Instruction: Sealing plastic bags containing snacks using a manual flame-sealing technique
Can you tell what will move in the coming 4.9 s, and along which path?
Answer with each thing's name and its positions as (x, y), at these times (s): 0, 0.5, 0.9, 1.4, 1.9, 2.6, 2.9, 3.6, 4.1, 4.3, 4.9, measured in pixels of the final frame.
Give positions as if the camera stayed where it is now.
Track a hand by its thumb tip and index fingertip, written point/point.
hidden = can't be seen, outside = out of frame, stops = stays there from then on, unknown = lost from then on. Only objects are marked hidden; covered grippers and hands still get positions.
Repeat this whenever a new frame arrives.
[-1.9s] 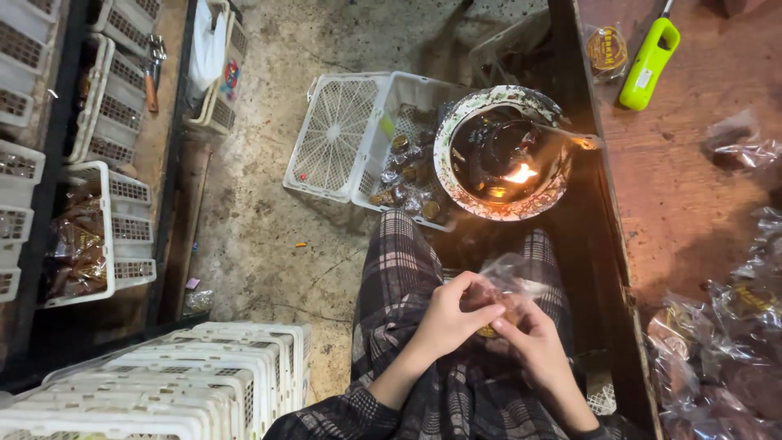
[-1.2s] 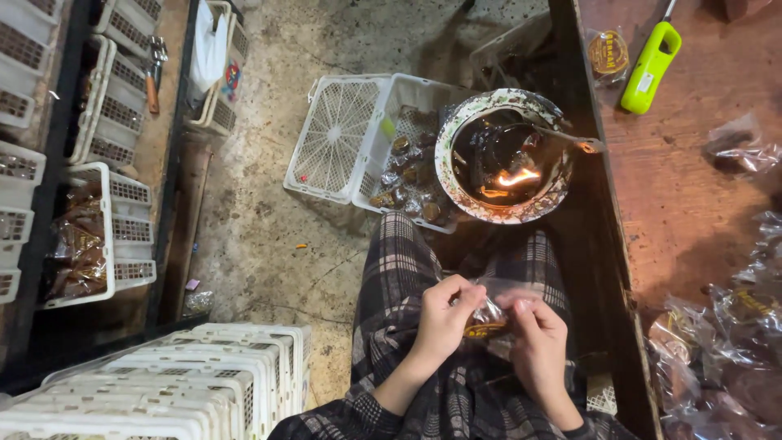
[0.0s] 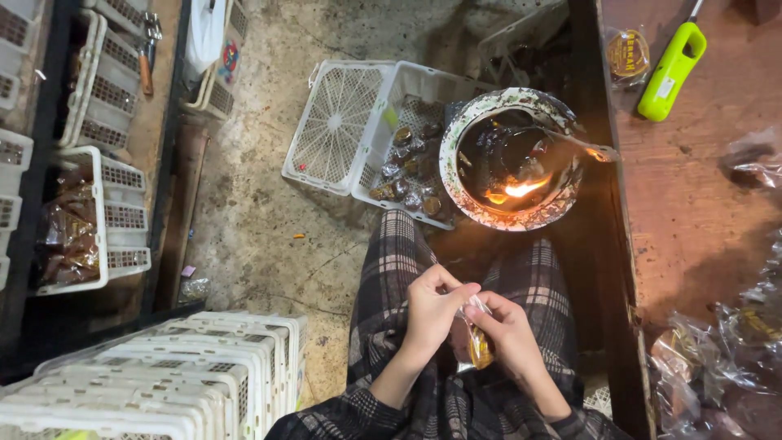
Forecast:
clear bag of brown snack with gold label: (473, 336) (516, 262) (522, 239) (502, 286) (497, 278) hidden hidden hidden hidden hidden hidden
clear bag of brown snack with gold label: (755, 164) (755, 164) (755, 164) (755, 164) (755, 164) (754, 158) (750, 171) (501, 283) (499, 294) (491, 304) (496, 318)
left hand: (473, 290)/(462, 297) (385, 226)/(376, 226) (476, 278)/(481, 277) (486, 267)/(500, 273) (495, 290)/(490, 258) (392, 245)/(388, 226) (434, 265)/(433, 249) (493, 299)/(490, 279) (488, 292)/(489, 277) (482, 287)/(473, 292) (485, 287)/(498, 301)
right hand: (472, 313)/(465, 310) (515, 244)/(516, 256) (529, 213)/(529, 223) (505, 259)/(505, 274) (491, 270)/(516, 253) (737, 167)/(742, 148) (767, 199)/(755, 160) (510, 313)/(512, 284) (508, 313)/(500, 289) (511, 307)/(497, 286) (480, 331)/(479, 295)

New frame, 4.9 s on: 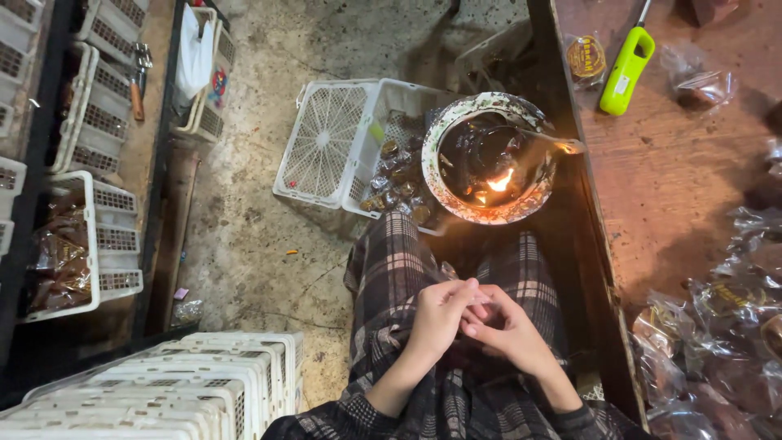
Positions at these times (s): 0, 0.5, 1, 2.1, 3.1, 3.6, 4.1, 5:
clear bag of brown snack with gold label: (481, 314) (486, 311) (482, 322) (481, 300) (484, 263) (500, 230) (497, 230) (413, 221)
left hand: (471, 286)/(484, 299) (482, 294)/(482, 275) (470, 313)/(461, 304) (475, 275)/(475, 284) (489, 212)/(482, 215) (483, 264)/(492, 274) (460, 246)/(498, 269) (417, 239)/(407, 220)
right hand: (469, 330)/(467, 295) (492, 299)/(490, 299) (492, 299)/(482, 304) (500, 280)/(485, 286) (479, 242)/(482, 249) (509, 204)/(520, 208) (507, 210)/(513, 213) (672, 269)/(685, 262)

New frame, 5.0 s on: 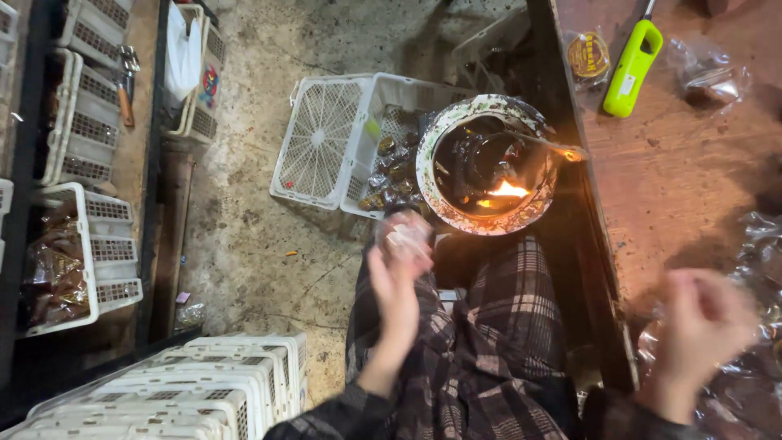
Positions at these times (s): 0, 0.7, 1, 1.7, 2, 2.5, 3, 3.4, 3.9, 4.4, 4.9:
clear bag of brown snack with gold label: hidden (707, 320) (737, 336) (488, 305) (485, 314) (484, 316) (483, 316) (473, 324) (469, 343) (471, 341) (481, 330)
left hand: (410, 253)/(400, 234) (445, 288)/(451, 277) (499, 309)/(503, 299) (475, 288)/(473, 285) (447, 273)/(453, 275) (488, 305)/(488, 305) (476, 294)/(469, 306) (461, 287)/(460, 306) (474, 312)/(455, 323) (460, 301)/(444, 320) (470, 304)/(469, 313)
right hand: (672, 280)/(685, 274) (693, 325)/(715, 283) (729, 358)/(771, 296) (513, 297)/(514, 301) (512, 300)/(531, 291) (499, 322)/(482, 279) (498, 300)/(482, 294) (495, 311)/(504, 284) (485, 373)/(494, 369) (481, 362)/(474, 329) (508, 308)/(514, 292)

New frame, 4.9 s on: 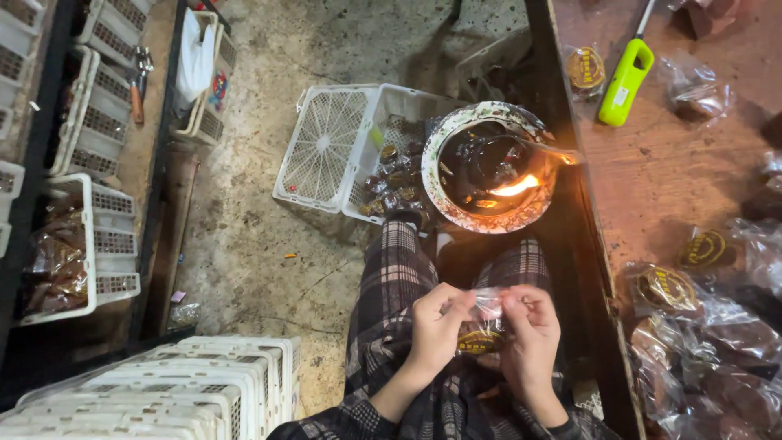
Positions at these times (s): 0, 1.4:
clear bag of brown snack with gold label: (481, 325) (501, 246)
left hand: (471, 299)/(470, 308) (463, 270)/(467, 272)
right hand: (508, 304)/(514, 289) (502, 222)/(527, 222)

